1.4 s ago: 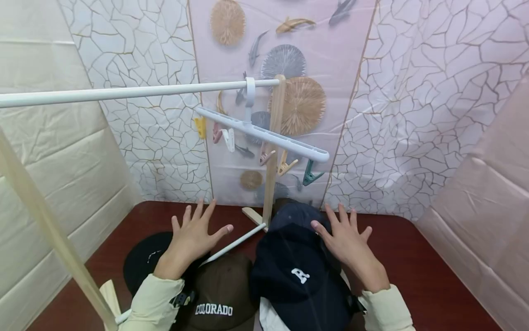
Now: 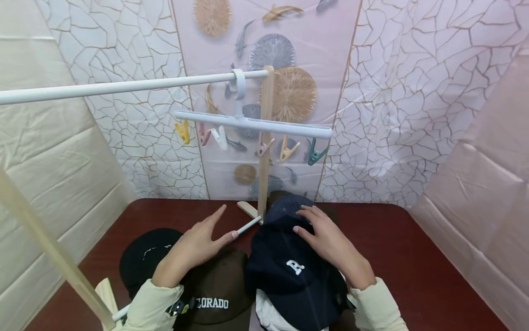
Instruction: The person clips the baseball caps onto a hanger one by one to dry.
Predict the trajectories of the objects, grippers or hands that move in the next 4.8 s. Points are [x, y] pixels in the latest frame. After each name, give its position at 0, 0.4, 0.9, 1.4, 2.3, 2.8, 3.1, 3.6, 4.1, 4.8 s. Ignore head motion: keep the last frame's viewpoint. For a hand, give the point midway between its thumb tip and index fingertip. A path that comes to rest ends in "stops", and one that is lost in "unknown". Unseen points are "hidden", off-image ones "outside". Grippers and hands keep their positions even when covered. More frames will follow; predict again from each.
navy cap with white R: [293, 272] [293, 272] [293, 272] [293, 272] [293, 272] [293, 272] [293, 272] [292, 269] [287, 264] [285, 259]
left hand: [237, 218] [246, 241] [259, 254] [259, 262] [260, 262] [260, 260] [261, 255] [259, 255] [249, 239] [269, 209]

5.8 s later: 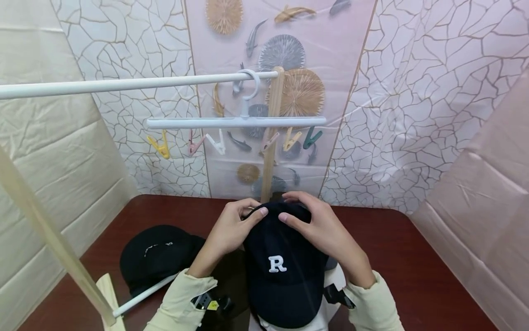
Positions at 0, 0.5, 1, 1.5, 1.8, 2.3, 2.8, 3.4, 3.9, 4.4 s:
left hand: [273, 211] [267, 212] [272, 210] [274, 203] [275, 192] [269, 153] [270, 132] [273, 128] [276, 134] [277, 142]
right hand: [286, 205] [274, 212] [278, 214] [282, 208] [281, 208] [278, 208] [277, 208] [277, 209] [279, 209] [281, 210]

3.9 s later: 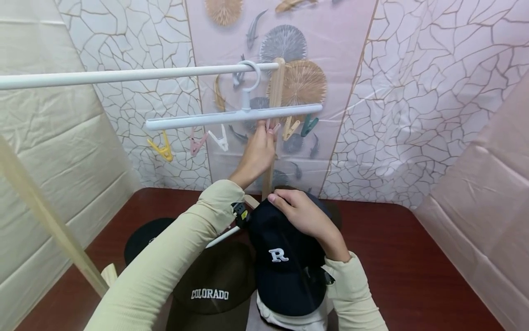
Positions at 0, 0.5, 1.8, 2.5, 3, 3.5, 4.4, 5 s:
navy cap with white R: [287, 256] [289, 257] [288, 258] [284, 259] [280, 261] [283, 256] [263, 249] [250, 240]
white hanger with colored clips: [240, 117] [240, 118] [244, 124] [226, 131] [210, 135] [212, 135] [214, 134] [217, 135]
left hand: [277, 128] [278, 136] [264, 143] [248, 151] [237, 152] [239, 151] [241, 152] [237, 149]
right hand: [279, 203] [281, 204] [278, 206] [272, 205] [273, 207] [281, 203] [273, 194] [254, 190]

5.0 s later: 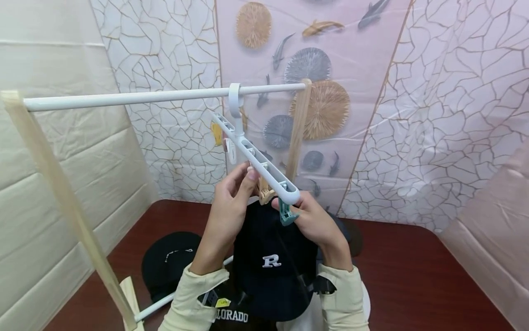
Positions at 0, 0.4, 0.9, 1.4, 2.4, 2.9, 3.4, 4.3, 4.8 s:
navy cap with white R: [274, 258] [273, 258] [272, 256] [271, 255] [269, 252] [265, 253] [264, 250] [261, 245] [262, 246]
right hand: [279, 207] [278, 205] [270, 197] [267, 199] [271, 198] [266, 197] [267, 195] [269, 188] [268, 190]

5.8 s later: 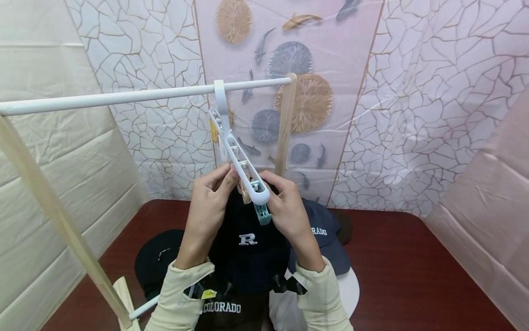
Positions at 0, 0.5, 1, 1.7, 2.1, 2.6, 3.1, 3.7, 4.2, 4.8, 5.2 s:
navy cap with white R: [250, 238] [251, 236] [245, 233] [249, 233] [247, 233] [245, 232] [252, 232] [254, 231] [262, 230] stops
left hand: [247, 166] [248, 167] [240, 163] [240, 172] [249, 178] [251, 180] [255, 180] [234, 185] [228, 205] [231, 238] [232, 253]
right hand: [256, 183] [262, 185] [260, 185] [270, 186] [270, 192] [272, 191] [265, 184] [268, 184] [275, 180] stops

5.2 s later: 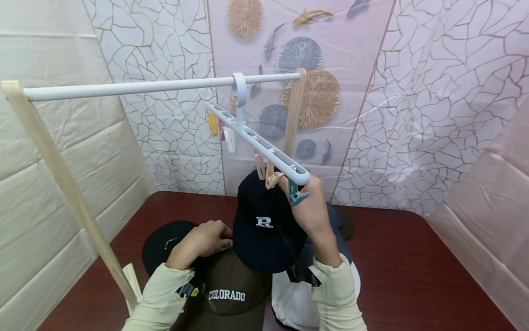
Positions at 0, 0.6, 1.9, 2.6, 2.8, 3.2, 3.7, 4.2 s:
navy cap with white R: [269, 221] [269, 220] [273, 222] [279, 214] [277, 217] [271, 214] [274, 211] [270, 198]
white hanger with colored clips: [252, 140] [252, 140] [264, 136] [267, 137] [266, 136] [262, 138] [261, 137] [257, 136]
brown COLORADO cap: [230, 288] [230, 289] [229, 299] [233, 296] [233, 289] [221, 278] [229, 274] [240, 270]
left hand: [238, 245] [243, 248] [231, 261] [230, 266] [233, 253] [235, 240] [234, 231] [248, 223]
right hand: [282, 174] [283, 169] [291, 167] stops

